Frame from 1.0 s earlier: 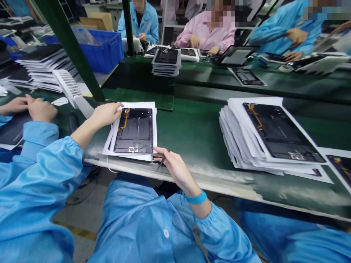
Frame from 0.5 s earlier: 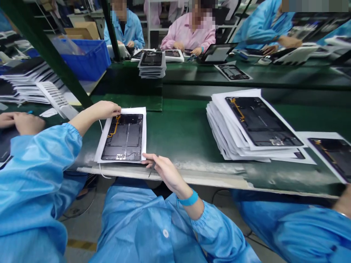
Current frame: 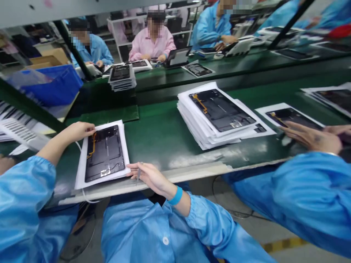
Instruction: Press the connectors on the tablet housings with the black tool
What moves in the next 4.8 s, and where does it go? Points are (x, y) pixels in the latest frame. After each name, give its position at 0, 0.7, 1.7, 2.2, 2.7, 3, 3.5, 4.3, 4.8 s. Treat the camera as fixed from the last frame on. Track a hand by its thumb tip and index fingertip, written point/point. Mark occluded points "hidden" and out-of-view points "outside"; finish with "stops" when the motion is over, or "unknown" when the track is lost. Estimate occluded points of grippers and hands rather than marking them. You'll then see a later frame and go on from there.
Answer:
black tweezers: (138, 174) (208, 198) (227, 179) (165, 197) (171, 159) (170, 163) (172, 162) (180, 164) (176, 168)
black tablet housing on white sheet: (104, 153) (111, 150) stops
black tablet housing on white sheet: (221, 110) (219, 108) (198, 135) (154, 154) (154, 150) stops
left hand: (96, 134)/(92, 133) (191, 93)/(186, 91) (164, 120)/(165, 121) (143, 138)/(142, 130) (163, 179)/(163, 174) (164, 178)/(165, 174) (163, 178)/(165, 174) (160, 181)/(167, 175) (161, 180)/(167, 177)
right hand: (137, 162)/(127, 167) (214, 174)/(202, 183) (229, 167)/(213, 161) (164, 188)/(155, 195) (165, 158)/(167, 163) (163, 165)/(170, 169) (165, 162)/(169, 167) (176, 161)/(177, 168) (172, 166)/(170, 172)

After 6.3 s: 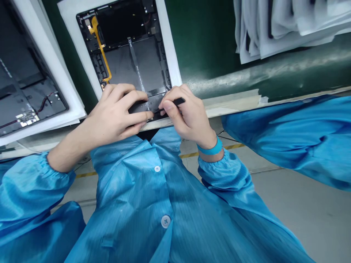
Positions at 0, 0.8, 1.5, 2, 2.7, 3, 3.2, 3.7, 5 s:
black tweezers: (170, 105) (169, 99) (180, 89) (180, 92) (177, 95) (182, 91) (193, 85) stops
left hand: (146, 124)/(151, 117) (142, 121)/(150, 116) (144, 120)/(150, 114) (149, 120)/(154, 111) (150, 119)/(155, 111) (155, 108)/(158, 103) (157, 97)/(155, 99) (158, 98)/(148, 99) (152, 103)/(152, 101)
right hand: (164, 103)/(159, 112) (160, 101)/(159, 107) (175, 85)/(166, 99) (176, 86)/(167, 101) (172, 90)/(164, 103) (181, 84)/(169, 99) (191, 76)/(176, 92) stops

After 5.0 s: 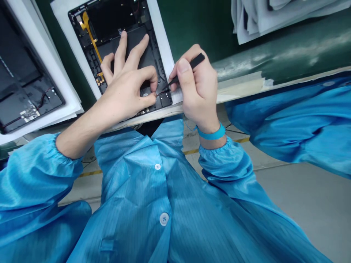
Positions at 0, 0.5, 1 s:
black tweezers: (183, 72) (182, 72) (171, 79)
left hand: (148, 96)/(148, 94) (152, 91)/(154, 94) (147, 109)/(156, 102)
right hand: (181, 58)/(170, 79) (180, 63)/(168, 80) (166, 72)/(159, 89)

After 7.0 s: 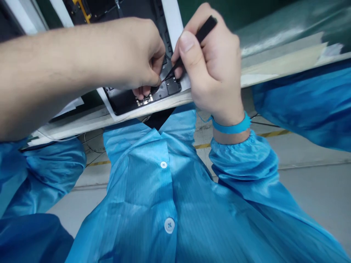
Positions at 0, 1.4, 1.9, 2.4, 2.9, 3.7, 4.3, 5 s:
black tweezers: (189, 48) (186, 56) (186, 59) (185, 61) (185, 62) (178, 66) stops
left hand: (148, 77)/(150, 85) (151, 89)/(159, 86) (147, 91)/(158, 89) (149, 91)/(157, 87) (146, 104)/(159, 85) (147, 105)/(160, 89) (147, 105)/(162, 90) (150, 102)/(161, 91)
right hand: (186, 31)/(174, 60) (176, 54)/(168, 73) (176, 58)/(168, 74) (172, 60)/(166, 74) (173, 64)/(168, 76) (168, 62)/(170, 79) (165, 65)/(167, 81) (165, 67)/(165, 82)

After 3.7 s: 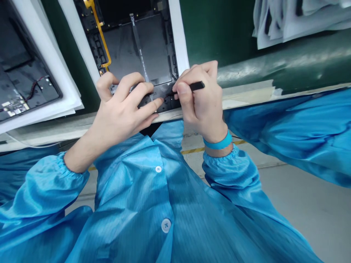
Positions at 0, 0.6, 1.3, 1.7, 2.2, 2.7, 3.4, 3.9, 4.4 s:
black tweezers: (186, 89) (185, 90) (185, 90) (187, 90) (182, 96) (184, 91) (192, 85) stops
left hand: (149, 115)/(163, 103) (149, 116)/(164, 104) (152, 113)/(164, 104) (152, 113)/(164, 104) (154, 113)/(164, 104) (152, 114)/(164, 105) (152, 113)/(163, 104) (153, 112)/(164, 104) (155, 111)/(158, 99)
right hand: (180, 86)/(176, 97) (177, 87)/(172, 98) (176, 88)/(171, 99) (182, 89)/(173, 100) (173, 96)/(168, 103) (176, 90)/(168, 99) (186, 85)/(175, 95) (186, 83)/(175, 94) (187, 81)/(174, 93)

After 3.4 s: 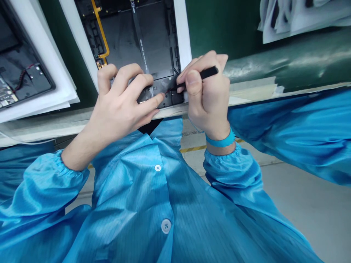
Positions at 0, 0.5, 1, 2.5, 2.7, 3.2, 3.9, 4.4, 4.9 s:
black tweezers: (196, 78) (196, 76) (196, 77) (198, 72) (198, 73) (234, 70) (155, 140) (132, 175) (75, 133)
black tablet housing on white sheet: (131, 32) (131, 32) (131, 32) (131, 32) (131, 32) (131, 32) (135, 66) hidden outside
left hand: (152, 109)/(164, 100) (154, 107)/(165, 100) (155, 107)/(159, 95) (160, 89)/(163, 72) (164, 104)/(171, 93) (168, 96)/(173, 86) outside/(95, 0) unknown
right hand: (190, 77)/(177, 89) (191, 75)/(177, 88) (191, 73)/(176, 88) (197, 62)/(174, 82) (196, 63)/(174, 81) (250, 57)/(210, 76) (163, 125)/(145, 124) (130, 161)/(120, 159) (37, 120)/(70, 126)

